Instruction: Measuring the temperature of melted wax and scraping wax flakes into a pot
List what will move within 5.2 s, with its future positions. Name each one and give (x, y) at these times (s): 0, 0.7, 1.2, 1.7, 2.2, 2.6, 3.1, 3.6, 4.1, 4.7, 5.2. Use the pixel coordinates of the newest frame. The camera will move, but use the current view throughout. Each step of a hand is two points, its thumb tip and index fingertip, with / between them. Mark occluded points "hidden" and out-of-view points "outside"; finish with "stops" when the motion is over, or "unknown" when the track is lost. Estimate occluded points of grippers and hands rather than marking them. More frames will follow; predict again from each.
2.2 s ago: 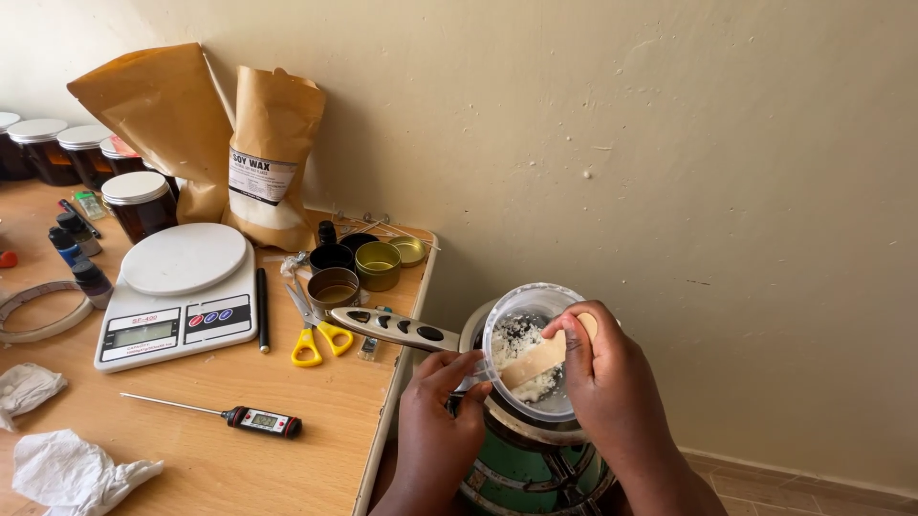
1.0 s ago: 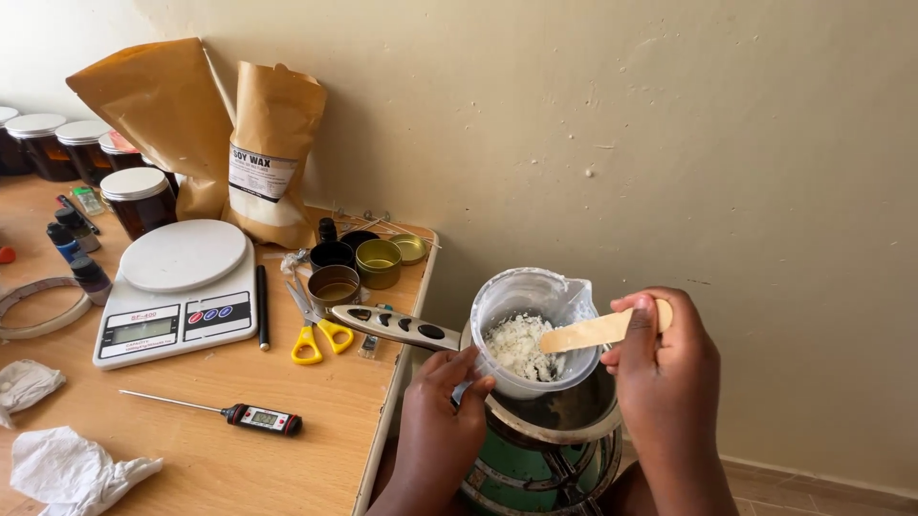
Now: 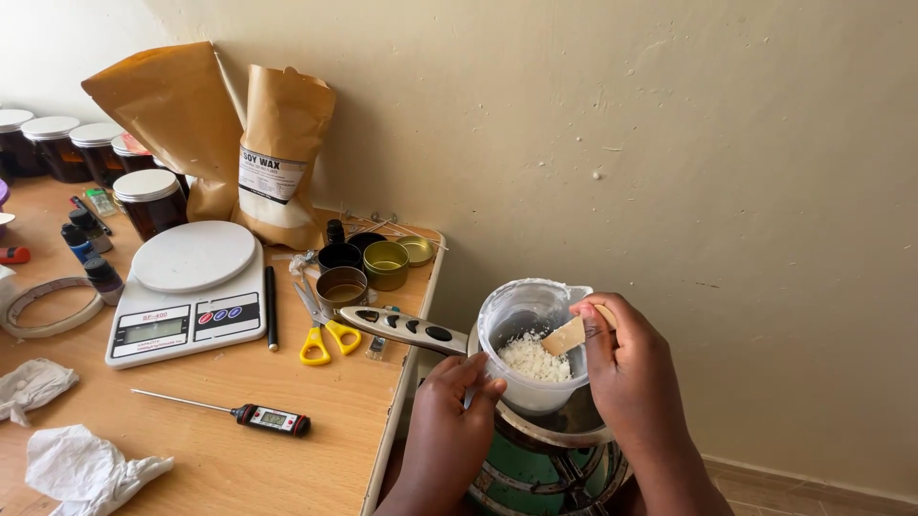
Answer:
clear plastic measuring jug with wax flakes: (538, 343) (541, 351) (548, 358) (546, 361) (541, 360) (544, 357) (538, 349) (539, 350) (543, 351) stops
flat wooden stirring stick: (577, 331) (573, 340) (576, 341) (588, 331) (585, 330) (587, 341) stops
left hand: (500, 383)/(498, 364) (508, 383)/(506, 374) (520, 373)/(510, 362) (515, 359)/(512, 358) (504, 360)/(507, 358) (492, 377)/(498, 368) (488, 376)/(480, 351) (486, 376)/(483, 348) (481, 375)/(490, 350) (484, 377)/(492, 351) (491, 378)/(491, 344)
right hand: (590, 312)/(577, 312) (587, 311)/(606, 352) (597, 309)/(621, 350) (600, 300)/(592, 333) (596, 299)/(585, 328) (602, 311)/(586, 324) (594, 319)/(579, 325) (597, 318)/(581, 327) (605, 324)/(586, 335) stops

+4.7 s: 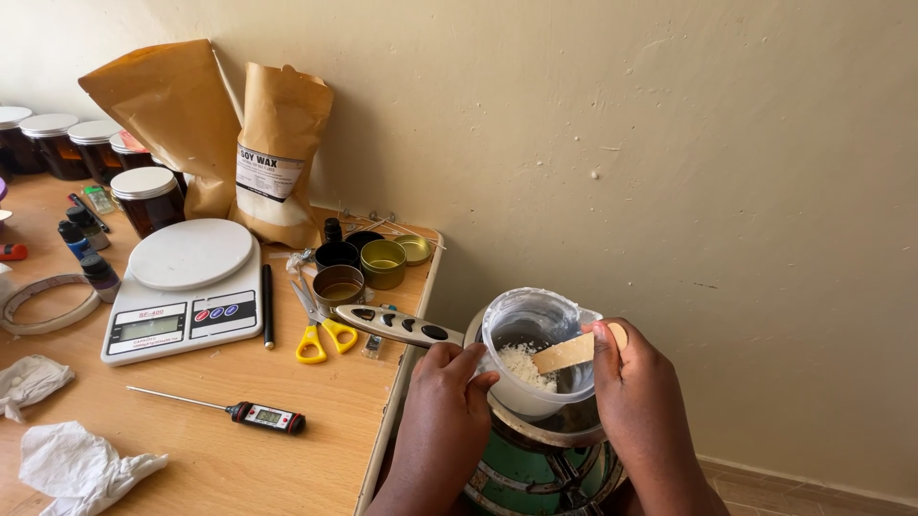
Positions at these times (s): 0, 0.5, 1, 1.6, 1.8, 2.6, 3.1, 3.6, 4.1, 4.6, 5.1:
flat wooden stirring stick: (578, 350) (579, 345) (594, 330) (571, 350) (583, 347) (555, 352) (563, 374) (567, 361) (592, 353) (565, 363) (557, 379)
right hand: (602, 328)/(583, 337) (603, 329)/(584, 337) (637, 316)/(606, 314) (601, 333)/(576, 335) (616, 330)/(589, 332) (587, 336)/(556, 343) (587, 350)/(564, 357) (586, 374)/(563, 355) (607, 341)/(596, 333) (593, 338)/(565, 346) (576, 361)/(561, 356)

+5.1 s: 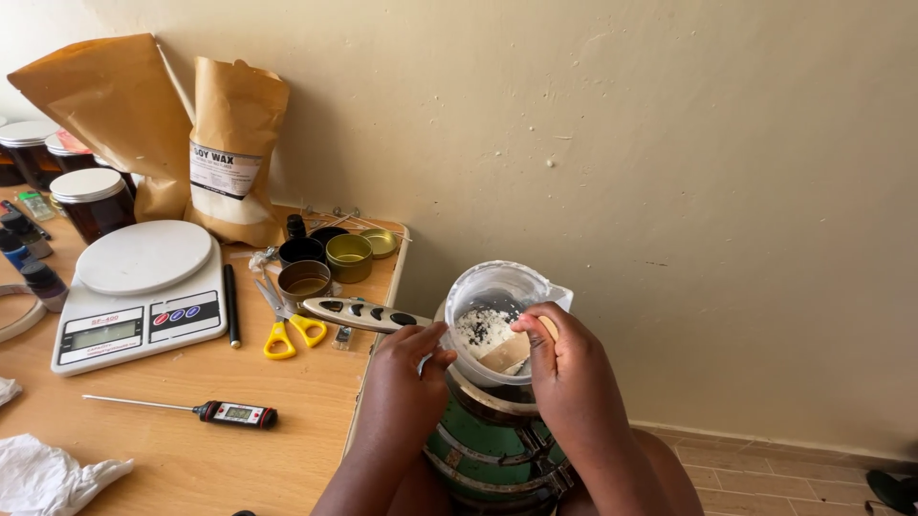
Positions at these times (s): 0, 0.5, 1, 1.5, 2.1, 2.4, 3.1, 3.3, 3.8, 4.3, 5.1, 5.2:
clear plastic measuring jug with wax flakes: (502, 322) (502, 329) (510, 335) (515, 336) (518, 332) (518, 331) (503, 324) (503, 323) (513, 336) (519, 340) stops
flat wooden stirring stick: (518, 347) (533, 325) (517, 315) (513, 347) (513, 331) (506, 349) (515, 344) (533, 326) (539, 317) (539, 345) (513, 327) (510, 340)
right hand: (534, 329)/(521, 326) (547, 318)/(531, 310) (546, 301)/(525, 301) (534, 332)/(515, 332) (526, 315)/(508, 319) (509, 343)/(497, 340) (501, 342)/(498, 345) (527, 324)/(529, 319) (556, 314)/(552, 308) (552, 327)/(547, 326) (527, 322)/(512, 325) (524, 331)/(509, 338)

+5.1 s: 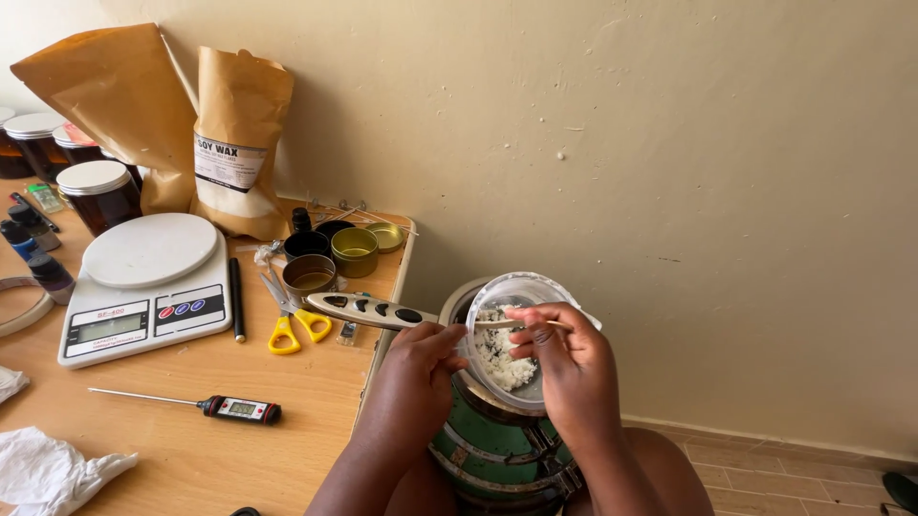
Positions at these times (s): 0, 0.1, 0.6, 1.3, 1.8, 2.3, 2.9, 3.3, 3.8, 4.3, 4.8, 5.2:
flat wooden stirring stick: (521, 324) (518, 337) (529, 344) (536, 337) (549, 314) (540, 340) (544, 335) (569, 334) (533, 321) (591, 322) (589, 319) (542, 310)
right hand: (535, 319)/(520, 322) (532, 328)/(516, 335) (548, 325)/(526, 328) (553, 339)/(528, 334) (561, 315)/(546, 311) (557, 330)/(542, 335) (536, 329)/(521, 333) (582, 314)/(570, 310) (565, 301)/(540, 310) (623, 294)/(600, 304) (619, 291)/(596, 304) (559, 310)/(545, 312)

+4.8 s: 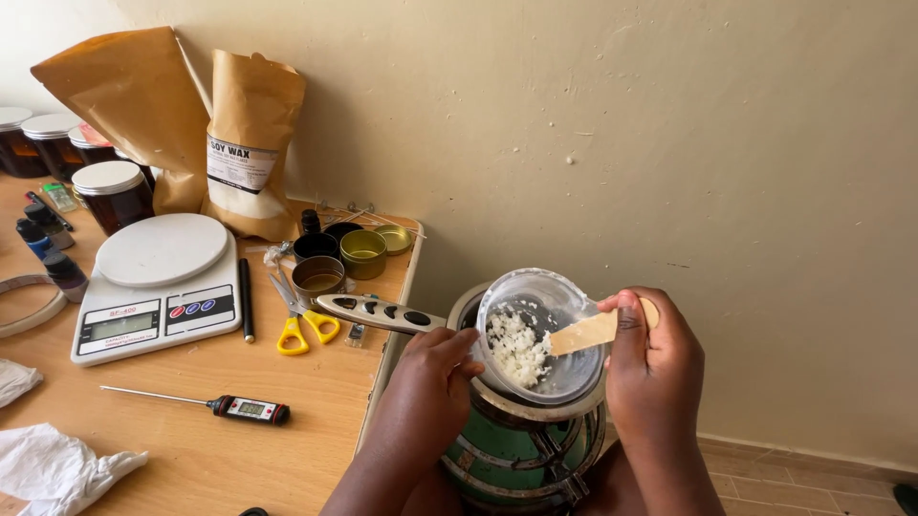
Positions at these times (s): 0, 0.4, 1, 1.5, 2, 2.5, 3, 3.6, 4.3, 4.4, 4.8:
clear plastic measuring jug with wax flakes: (539, 335) (543, 348) (540, 343) (533, 331) (537, 338) (535, 334) (537, 344) (535, 336) (531, 332) (533, 336) (520, 325)
flat wooden stirring stick: (602, 327) (555, 316) (557, 346) (552, 339) (563, 324) (580, 317) (552, 336) (559, 322) (565, 340) (564, 336) (586, 323)
left hand: (468, 365)/(478, 332) (470, 368)/(486, 338) (469, 366)/(482, 335) (464, 366)/(477, 332) (463, 367)/(479, 332) (466, 364)/(478, 331) (461, 366)/(482, 332) (463, 364)/(479, 334) (465, 363)/(476, 336) (466, 365)/(477, 339) (460, 333)/(460, 314)
right hand: (633, 298)/(610, 311) (572, 317)/(558, 319) (578, 322)/(558, 330) (572, 353)/(539, 342) (604, 309)/(580, 312) (610, 290)/(586, 300) (588, 302)/(560, 321) (581, 313)/(566, 309) (585, 320)/(564, 318) (587, 326)/(562, 318) (619, 307)/(591, 311)

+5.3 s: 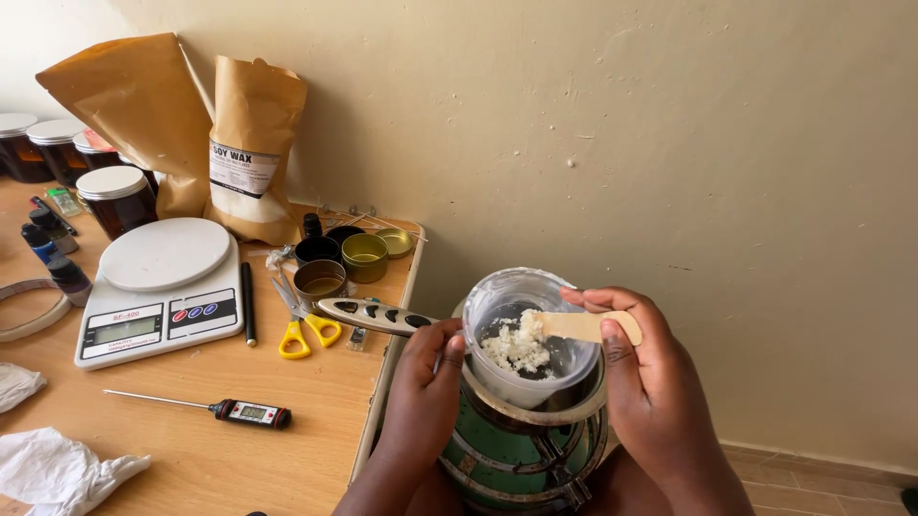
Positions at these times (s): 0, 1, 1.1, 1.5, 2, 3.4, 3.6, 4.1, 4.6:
clear plastic measuring jug with wax flakes: (531, 335) (543, 347) (541, 346) (540, 346) stops
flat wooden stirring stick: (590, 327) (576, 320) (557, 326) (578, 339) (560, 332) (555, 355) (560, 354) (566, 361) (551, 338)
left hand: (457, 338)/(470, 329) (473, 356)/(487, 327) (475, 358)/(487, 326) (469, 356)/(482, 327) (469, 354)/(481, 324) (461, 358)/(470, 328) (465, 360)/(474, 331) stops
right hand: (612, 322)/(587, 304) (598, 321)/(589, 323) (578, 328)/(570, 327) (603, 325)/(600, 313) (575, 331)/(569, 322) (560, 320)/(573, 334) (564, 326)/(584, 335) (563, 333)/(586, 344) (552, 326)/(571, 337)

